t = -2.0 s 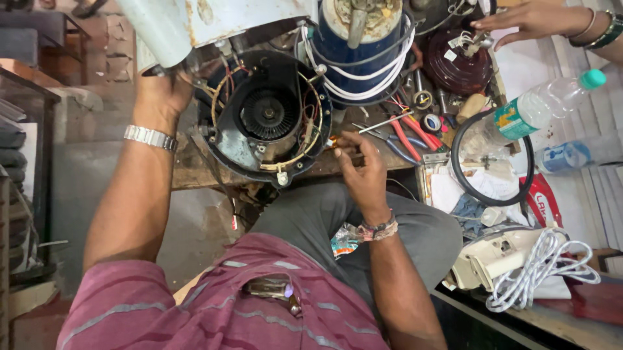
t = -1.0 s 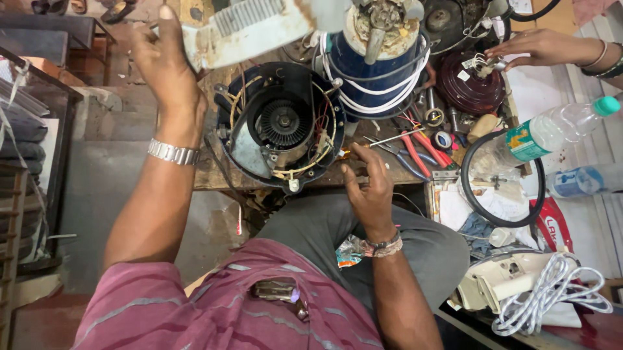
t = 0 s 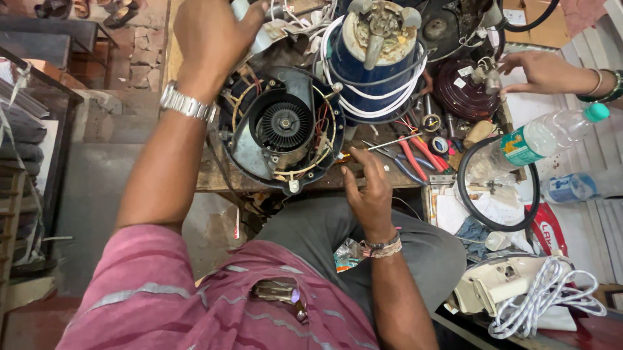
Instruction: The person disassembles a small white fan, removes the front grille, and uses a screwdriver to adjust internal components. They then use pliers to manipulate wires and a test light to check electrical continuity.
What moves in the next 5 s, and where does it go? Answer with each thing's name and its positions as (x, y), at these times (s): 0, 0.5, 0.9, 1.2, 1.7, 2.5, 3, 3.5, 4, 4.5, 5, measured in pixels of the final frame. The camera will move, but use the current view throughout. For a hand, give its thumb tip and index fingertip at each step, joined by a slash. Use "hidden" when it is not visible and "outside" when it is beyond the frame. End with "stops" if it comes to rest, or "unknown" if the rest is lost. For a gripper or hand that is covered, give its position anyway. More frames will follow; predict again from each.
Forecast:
round fan body with black blower and wiring: (284, 124) (284, 124) (282, 125) (282, 125) (278, 112) stops
left hand: (260, 7)/outside (276, 3)/outside (224, 113)/(209, 134) (231, 113)/(215, 129) (227, 80)/(214, 95) (221, 81)/(216, 79) (234, 93)/(230, 84) (281, 168)/(274, 153) (278, 179)/(279, 161) (282, 170)/(279, 162) (280, 181)/(275, 169)
right hand: (344, 168)/(353, 149) (349, 167)/(357, 148) (353, 140)/(343, 135) (345, 158)/(338, 142) (322, 168)/(332, 142) (328, 155)/(319, 166) (320, 171)/(324, 158) (333, 159)/(335, 148) (326, 152)/(324, 154) (331, 151)/(328, 153) (337, 137)/(335, 143)

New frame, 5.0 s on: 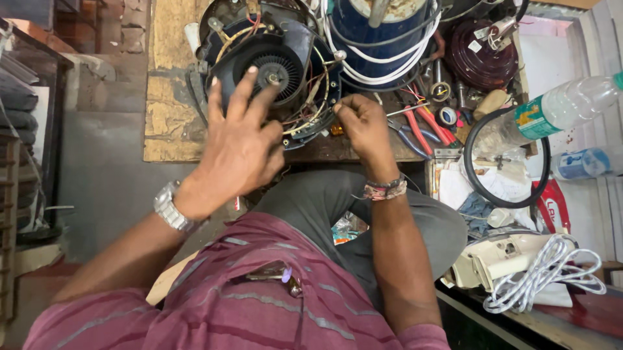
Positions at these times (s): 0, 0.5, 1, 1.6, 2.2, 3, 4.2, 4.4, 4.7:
left hand: (275, 152)/(270, 139) (289, 159)/(274, 151) (292, 156)/(280, 139) (299, 156)/(290, 139) (298, 153)/(288, 144) (299, 153)/(295, 143) (299, 153)/(295, 146) (302, 155)/(295, 140) (304, 152)/(291, 145)
right hand: (337, 106)/(336, 112) (341, 111)/(341, 122) (341, 109)/(339, 118) (340, 115)/(335, 120) (338, 115)/(339, 106) (333, 127)/(337, 101) (325, 145)/(327, 120) (322, 143)/(327, 119) (320, 143)/(328, 117)

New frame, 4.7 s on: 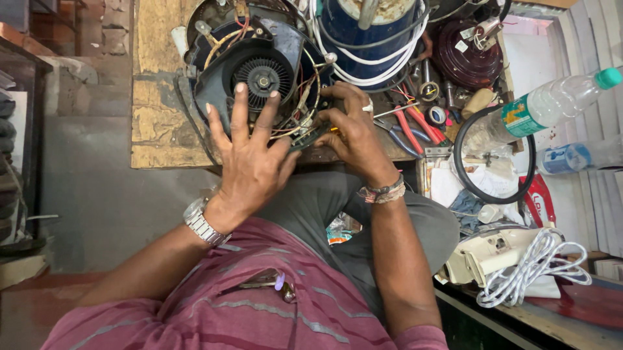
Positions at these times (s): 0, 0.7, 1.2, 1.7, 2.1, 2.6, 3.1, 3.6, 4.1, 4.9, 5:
left hand: (296, 155)/(283, 148) (297, 151)/(291, 139) (301, 151)/(288, 144) (298, 149)/(292, 140) (300, 144)/(292, 134) (296, 152)/(290, 140) (298, 149)/(290, 139) (302, 147)/(294, 136) (294, 155)/(289, 136) (289, 148)/(286, 142) (289, 149)/(286, 140)
right hand: (312, 146)/(319, 120) (314, 144)/(320, 118) (335, 123)/(337, 114) (335, 123)/(335, 114) (333, 122)/(330, 109) (335, 123)/(328, 109) (329, 124)/(330, 107) (325, 121)/(328, 104) (332, 126)/(328, 105) (332, 123)/(328, 105) (337, 126)/(328, 106)

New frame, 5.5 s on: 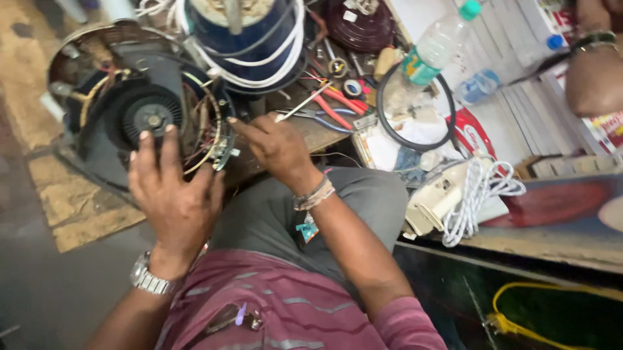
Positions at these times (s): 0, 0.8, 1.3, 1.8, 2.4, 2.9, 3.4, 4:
left hand: (221, 174)/(211, 168) (223, 170)/(209, 167) (222, 170)/(226, 158) (226, 179)/(225, 157) (189, 150)/(178, 127) (188, 152)/(179, 143) (197, 157)/(193, 147) (189, 128)/(181, 126)
right hand: (254, 141)/(233, 119) (256, 146)/(236, 122) (265, 143)/(248, 124) (261, 148)/(245, 122) (261, 137)/(257, 116) (251, 144)/(248, 131) (245, 162)/(229, 149) (242, 162)/(231, 151)

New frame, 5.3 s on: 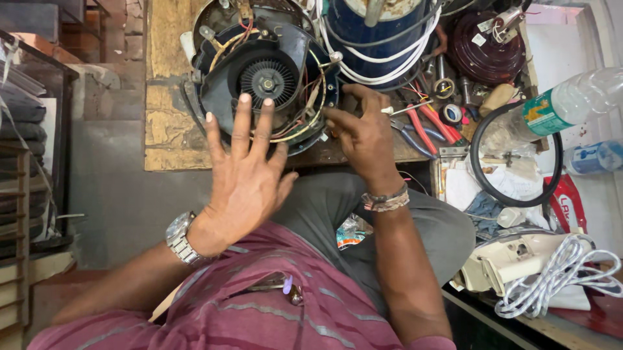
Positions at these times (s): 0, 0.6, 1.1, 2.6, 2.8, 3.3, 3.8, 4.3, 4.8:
left hand: (292, 178)/(280, 145) (292, 171)/(285, 146) (292, 159)/(283, 136) (302, 150)/(293, 152) (302, 151)/(299, 141) (303, 154)/(293, 149) stops
right hand: (331, 124)/(327, 109) (334, 112)/(331, 110) (342, 106)/(340, 105) (339, 121)/(336, 103) (338, 123)/(330, 101) (340, 118)/(332, 106) (343, 117)/(332, 106) (345, 123)/(330, 109) (334, 126)/(331, 100)

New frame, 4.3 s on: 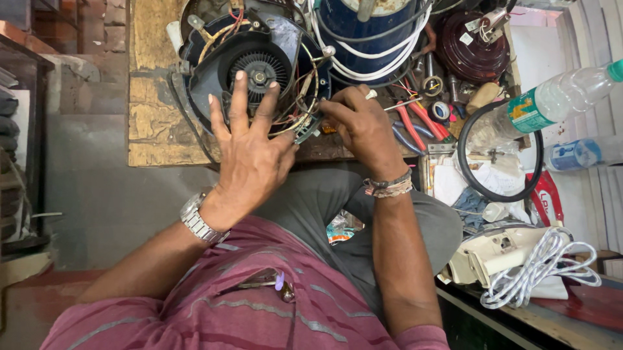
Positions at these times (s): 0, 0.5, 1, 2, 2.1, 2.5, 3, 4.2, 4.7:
left hand: (293, 149)/(287, 144) (293, 149)/(287, 143) (292, 153)/(284, 142) (294, 153)/(281, 138) (294, 154)/(282, 137) (294, 153)/(287, 136) (294, 152)/(282, 139) (311, 140)/(299, 117) (296, 149)/(296, 126)
right hand: (336, 118)/(322, 104) (325, 121)/(323, 95) (322, 135)/(329, 110) (314, 146)/(321, 126) (315, 147)/(319, 125) (314, 151)/(317, 126) (312, 149)/(314, 127) (331, 117)/(330, 104) (332, 118)/(326, 101)

